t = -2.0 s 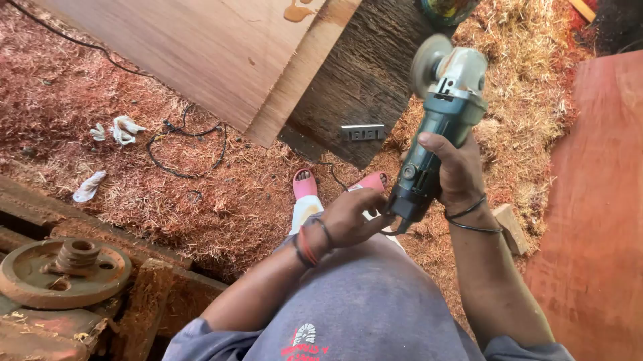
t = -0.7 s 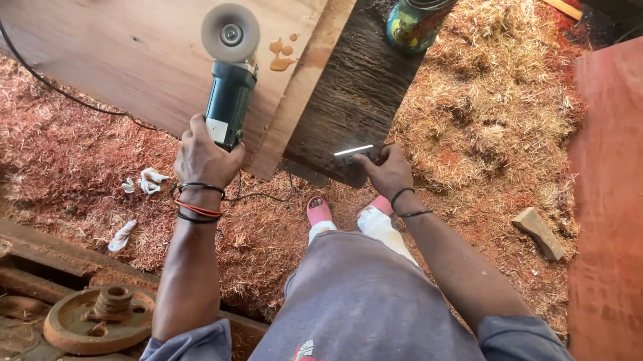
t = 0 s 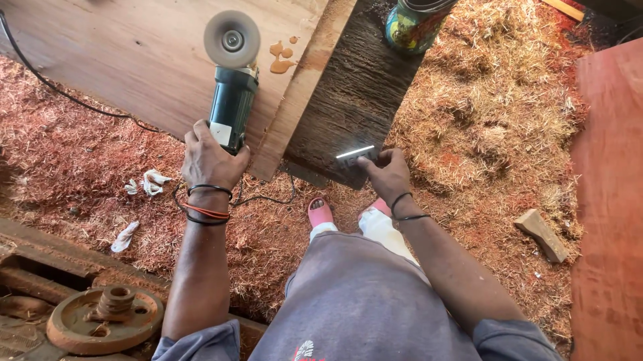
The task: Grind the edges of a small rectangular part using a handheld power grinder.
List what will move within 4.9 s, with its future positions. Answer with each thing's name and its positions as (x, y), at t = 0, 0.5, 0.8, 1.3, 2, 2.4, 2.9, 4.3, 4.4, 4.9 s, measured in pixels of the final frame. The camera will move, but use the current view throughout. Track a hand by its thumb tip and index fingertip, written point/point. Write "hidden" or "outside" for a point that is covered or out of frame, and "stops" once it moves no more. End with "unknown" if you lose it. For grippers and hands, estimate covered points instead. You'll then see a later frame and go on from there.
small rectangular slotted metal blade: (357, 156) (358, 158) (360, 161) (377, 189) (384, 236) (395, 240) (398, 249) (380, 257) (378, 257) (367, 252)
left hand: (245, 148)/(204, 124) (349, 194)/(332, 167) (361, 198)/(339, 165) (355, 206)/(338, 174) (370, 250)/(376, 231) (369, 253)/(374, 239) (359, 256)/(382, 220) (376, 246)/(397, 222) (379, 246)/(398, 223) (370, 239)/(388, 220)
right hand: (360, 161)/(381, 157) (363, 162)/(382, 157) (373, 160)/(381, 160) (407, 196)/(399, 193) (414, 237)/(412, 231) (414, 241)/(414, 235) (426, 244)/(422, 236) (403, 254)/(403, 244) (400, 255)/(399, 245) (391, 249)/(391, 239)

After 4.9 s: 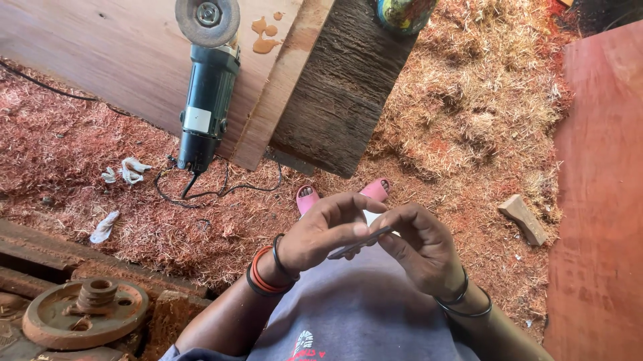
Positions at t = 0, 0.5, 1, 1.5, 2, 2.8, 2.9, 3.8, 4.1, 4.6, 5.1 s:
small rectangular slotted metal blade: (360, 243) (380, 250) (383, 253) (381, 237) (341, 226) (298, 230) (302, 229) (334, 178) (341, 164) (336, 146) (324, 151)
left hand: (364, 230)/(382, 209) (357, 249)/(359, 233) (358, 253)/(360, 238) (359, 251)/(358, 237) (325, 224)/(328, 220) (293, 223)/(299, 217) (298, 223)/(303, 217) (282, 172)/(269, 151) outside outside outside
right hand: (385, 239)/(386, 229) (412, 263)/(418, 250) (415, 255)/(425, 245) (409, 241)/(419, 229) (371, 237)/(369, 213) (332, 246)/(313, 210) (332, 246)/(315, 211) (353, 185)/(351, 176) (357, 175)/(357, 168) (348, 160)/(356, 147) (345, 153)/(365, 132)

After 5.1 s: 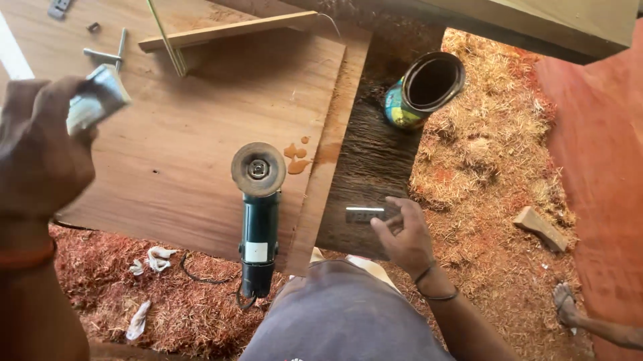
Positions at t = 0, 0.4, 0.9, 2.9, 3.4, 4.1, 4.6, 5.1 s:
green angle grinder: (259, 219) (259, 219) (259, 219) (259, 219) (259, 219) (264, 235) (460, 307) (503, 259)
metal try square: (60, 90) (489, 163) (504, 351) hidden hidden hidden hidden hidden
left hand: (91, 123)/(78, 94) (445, 279)/(481, 264) (442, 343)/(454, 308) (370, 291)/(359, 257) (370, 289)/(356, 256) (275, 247)/(236, 236) (431, 330)/(416, 263) (435, 311)/(436, 275)
right hand: (375, 222)/(389, 199) (468, 299)/(446, 280) outside/(491, 359) unknown

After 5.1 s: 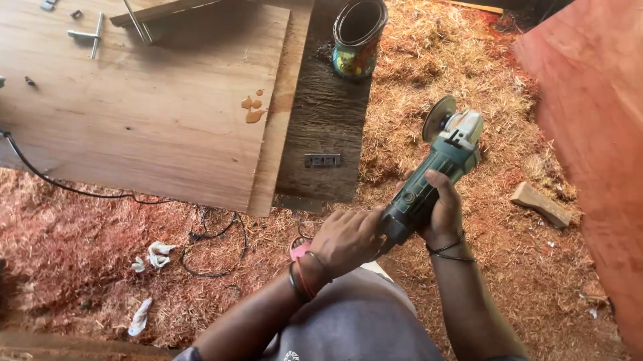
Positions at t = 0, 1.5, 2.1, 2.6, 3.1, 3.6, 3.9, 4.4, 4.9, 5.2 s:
green angle grinder: (432, 175) (450, 189) (436, 194) (396, 192) (337, 195) (334, 188) (334, 187) (329, 196) (320, 204) (319, 207)
small rectangular slotted metal blade: (323, 160) (305, 169) (302, 201) (310, 194) (297, 193) (287, 193) (285, 194) (283, 198) (281, 202) (280, 203)
left hand: (384, 242)/(383, 207) (312, 175)/(278, 168) (296, 215)/(291, 214) (311, 210)/(311, 208) (299, 204)/(298, 203) (292, 206)/(289, 206) stops
right hand: (431, 175)/(422, 166) (434, 193)/(437, 184) (422, 208)/(430, 191) (391, 213)/(400, 187) (346, 220)/(353, 186) (345, 215)/(350, 185) (346, 215)/(351, 185) (341, 223)/(347, 187) (333, 232)/(340, 193) (332, 235)/(339, 196)

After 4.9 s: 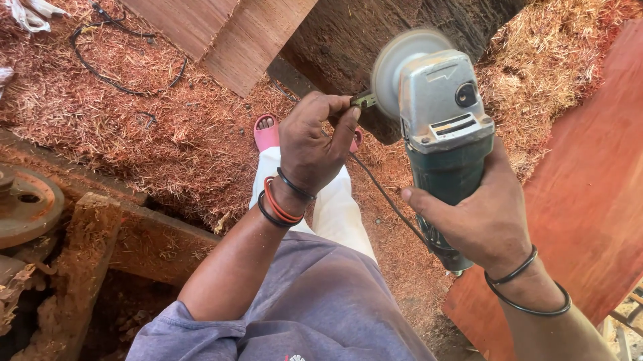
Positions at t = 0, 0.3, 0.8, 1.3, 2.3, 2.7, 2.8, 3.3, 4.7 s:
green angle grinder: (444, 153) (439, 157) (450, 152) (463, 149) (490, 146) (494, 147) (489, 147) (482, 149) (441, 157)
small rectangular slotted metal blade: (364, 100) (360, 101) (367, 102) (373, 100) (384, 95) (385, 95) (384, 95) (383, 95) (361, 102)
right hand: (408, 193)/(447, 141) (403, 197)/(444, 144) (410, 192)/(450, 138) (421, 189)/(459, 139) (448, 183)/(478, 143) (449, 185)/(478, 145) (447, 184)/(477, 142) (442, 185)/(475, 142) (406, 198)/(445, 142)

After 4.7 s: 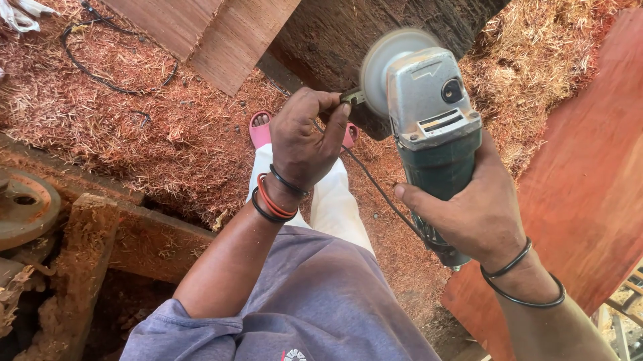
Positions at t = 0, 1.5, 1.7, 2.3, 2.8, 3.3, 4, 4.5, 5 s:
green angle grinder: (434, 150) (484, 138) (480, 137) (454, 144) (425, 152) (432, 149) (449, 146) (466, 141) (480, 140)
small rectangular slotted metal blade: (353, 97) (375, 89) (375, 89) (364, 93) (347, 99) (351, 98) (359, 95) (367, 92) (373, 90)
right hand: (400, 192)/(438, 135) (441, 175)/(472, 133) (438, 176)/(472, 132) (417, 182)/(452, 133) (393, 193)/(434, 134) (397, 190)/(437, 139) (412, 184)/(451, 133) (426, 181)/(457, 135) (439, 177)/(470, 134)

